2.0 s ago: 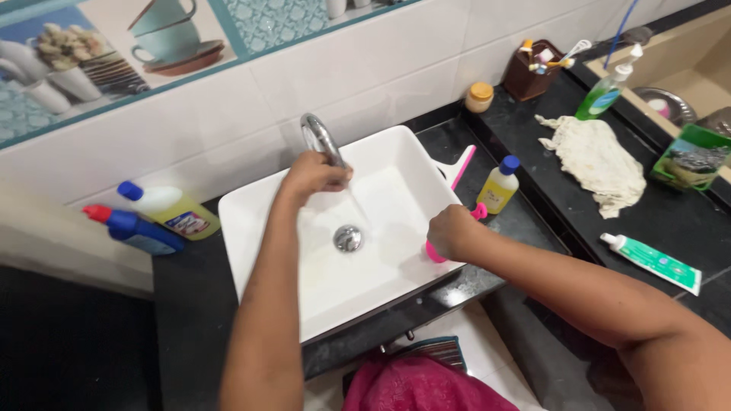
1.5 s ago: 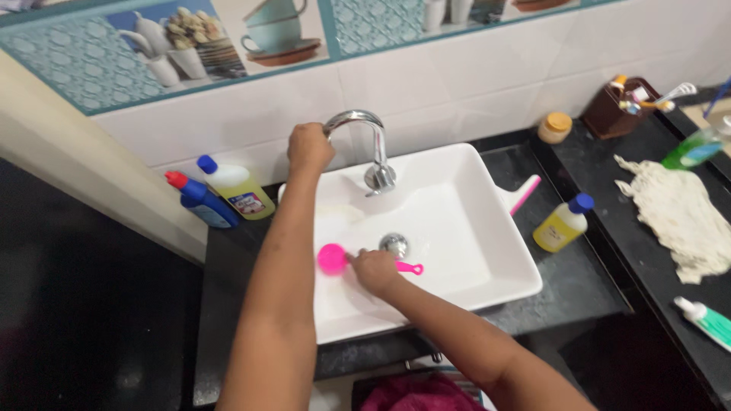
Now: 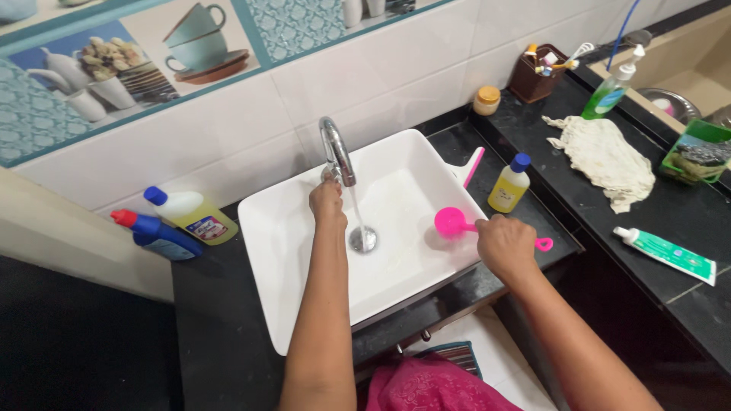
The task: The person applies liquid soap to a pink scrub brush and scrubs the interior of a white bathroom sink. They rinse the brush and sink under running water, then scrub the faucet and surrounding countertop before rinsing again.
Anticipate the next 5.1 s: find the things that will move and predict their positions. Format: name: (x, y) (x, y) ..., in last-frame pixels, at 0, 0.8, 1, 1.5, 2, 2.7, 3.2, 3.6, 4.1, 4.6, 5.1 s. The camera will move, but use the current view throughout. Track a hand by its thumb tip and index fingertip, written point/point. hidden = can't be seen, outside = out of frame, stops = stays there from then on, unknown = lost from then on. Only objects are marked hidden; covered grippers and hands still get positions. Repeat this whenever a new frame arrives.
pink scrub brush: (473, 227) (319, 312) (293, 259) (336, 287) (301, 227) (380, 155) (358, 139) (379, 199) (331, 194) (321, 181) (390, 204)
left hand: (332, 173)/(340, 182) (231, 313)/(233, 301) (242, 322)/(238, 310) (254, 304)/(243, 293) (268, 302)/(258, 290) (276, 234)/(258, 211) (271, 228)/(256, 208) (272, 229)/(257, 209) (274, 229)/(257, 210) (267, 228)/(252, 211) (264, 224)/(249, 207)
right hand: (488, 234)/(482, 237) (347, 316)/(322, 303) (307, 265)/(297, 255) (352, 283)/(341, 282) (319, 238)/(303, 220) (395, 158)/(392, 154) (370, 138)/(374, 132) (393, 219)/(387, 200) (337, 213)/(336, 193) (318, 195)/(327, 187) (399, 221)/(395, 201)

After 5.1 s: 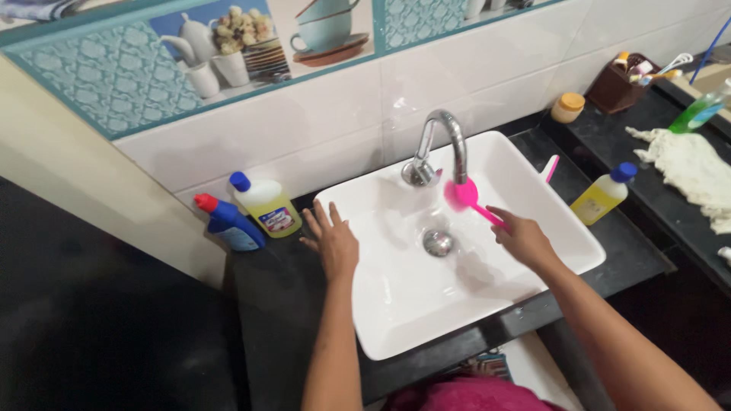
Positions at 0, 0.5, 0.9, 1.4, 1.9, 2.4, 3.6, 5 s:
pink scrub brush: (483, 212) (447, 166) (437, 157) (428, 153) (483, 228) (413, 176) (457, 205) (462, 174)
right hand: (495, 230)/(488, 210) (460, 168)/(448, 165) (441, 163)/(437, 163) (445, 143)/(443, 140) (498, 246)/(483, 222) (413, 198)/(413, 186) (490, 211)/(459, 194) (478, 174)/(471, 172)

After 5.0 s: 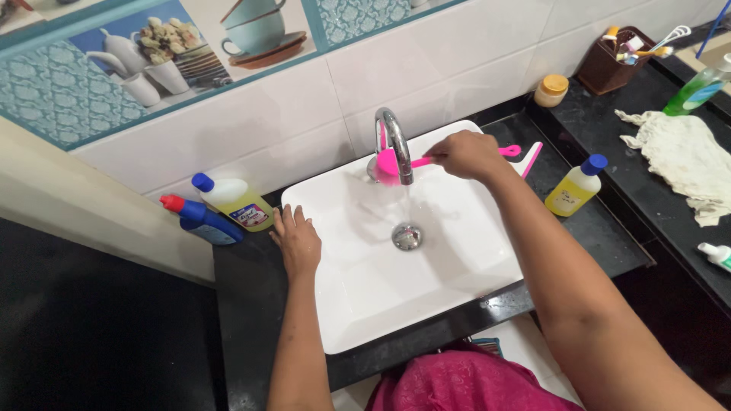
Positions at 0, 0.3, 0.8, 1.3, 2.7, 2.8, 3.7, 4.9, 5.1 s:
pink scrub brush: (423, 161) (464, 176) (399, 203) (436, 199) (424, 151) (426, 154) (448, 158) (427, 161) (430, 144)
right hand: (439, 162)/(433, 159) (474, 176)/(470, 172) (412, 213)/(412, 220) (451, 199)/(449, 195) (446, 154)/(420, 141) (446, 157)/(419, 143) (458, 170)/(449, 152) (438, 163)/(428, 159) (438, 152)/(426, 147)

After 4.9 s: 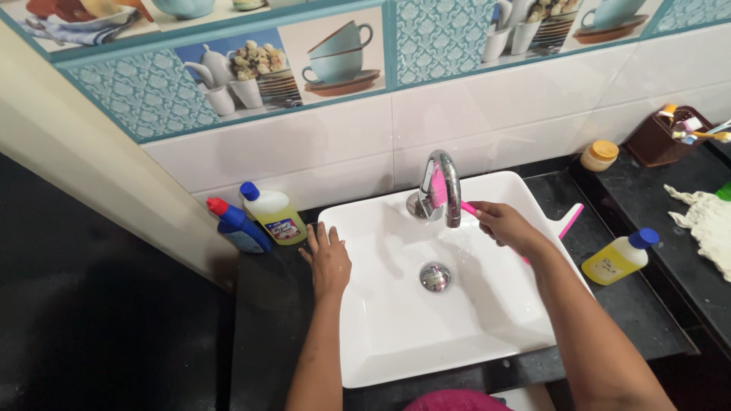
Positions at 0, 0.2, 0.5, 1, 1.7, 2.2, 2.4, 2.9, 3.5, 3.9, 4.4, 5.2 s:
pink scrub brush: (467, 208) (473, 192) (467, 217) (427, 291) (409, 197) (398, 172) (405, 168) (423, 213) (424, 251) (411, 171) (415, 219) (411, 234)
left hand: (344, 244)/(333, 230) (343, 244)/(333, 231) (343, 241)/(338, 229) (425, 286)/(440, 294) (406, 209)/(406, 198) (389, 176)/(393, 170) (393, 172)/(396, 167) (410, 217)/(422, 201) (411, 257)/(439, 228) (404, 189)/(416, 160) (402, 226)/(423, 196) (399, 251)/(402, 228)
right hand: (479, 212)/(468, 206) (481, 201)/(469, 194) (480, 226)/(471, 220) (435, 292)/(430, 297) (524, 266)/(546, 230) (531, 262)/(560, 236) (532, 263)/(560, 236) (535, 263)/(560, 237) (537, 265)/(561, 240) (539, 267)/(562, 243) (537, 267)/(559, 243) (542, 271)/(564, 244)

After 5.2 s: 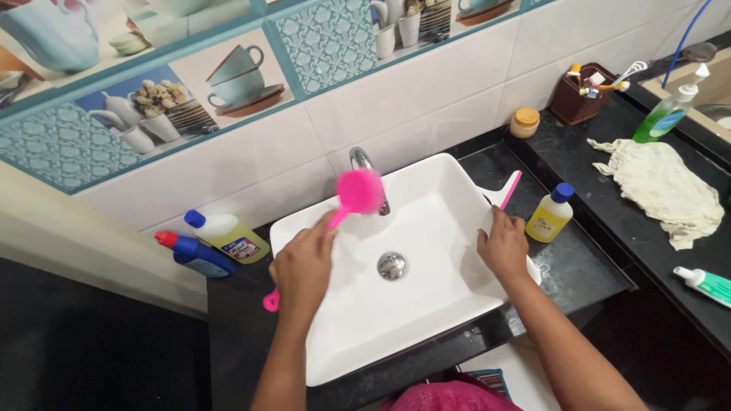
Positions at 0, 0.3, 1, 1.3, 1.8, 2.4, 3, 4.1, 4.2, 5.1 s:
pink scrub brush: (338, 218) (354, 213) (360, 198) (343, 225) (381, 159) (361, 224) (409, 252) (407, 173) (408, 186) (449, 169)
left hand: (329, 236)/(330, 213) (352, 209)/(368, 206) (354, 209)/(358, 198) (345, 232)/(344, 211) (372, 172)/(387, 179) (365, 236)/(357, 238) (405, 260)/(406, 243) (308, 285)/(284, 269) (306, 284)/(284, 269) (288, 288)/(269, 283)
right hand: (481, 232)/(496, 204) (477, 230)/(491, 205) (478, 226)/(494, 203) (478, 226)/(493, 204) (481, 228)/(496, 203) (481, 230)/(497, 206) (421, 276)/(427, 273) (430, 188)/(415, 169) (429, 197)/(412, 181) (466, 182)/(450, 162)

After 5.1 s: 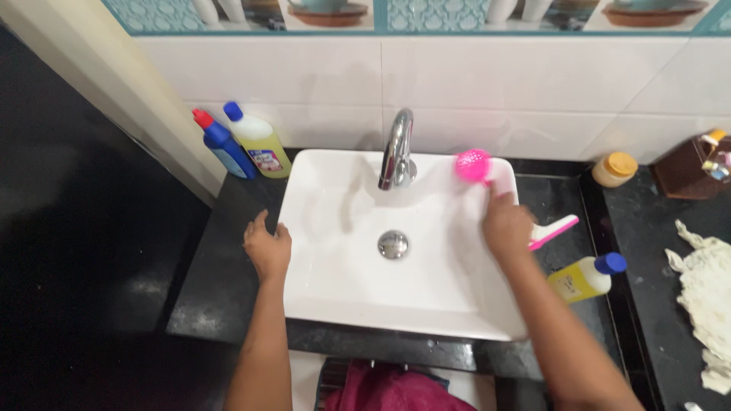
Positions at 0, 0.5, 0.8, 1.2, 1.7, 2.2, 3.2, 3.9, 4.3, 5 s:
pink scrub brush: (488, 184) (417, 238) (419, 236) (415, 205) (396, 192) (420, 170) (427, 144) (415, 114) (399, 89) (430, 188)
left hand: (280, 227)/(265, 214) (283, 225)/(270, 212) (283, 225)/(271, 213) (283, 223)/(273, 212) (284, 225)/(276, 217) (285, 224)/(278, 217) (286, 226)/(281, 219) (287, 228)/(283, 221) stops
right hand: (498, 205)/(493, 177) (432, 245)/(418, 231) (431, 239)/(420, 227) (450, 220)/(427, 199) (424, 204)/(404, 186) (440, 185)/(430, 169) (438, 163)/(439, 149) (440, 108)/(429, 104) (399, 68)/(407, 56) (439, 201)/(439, 194)

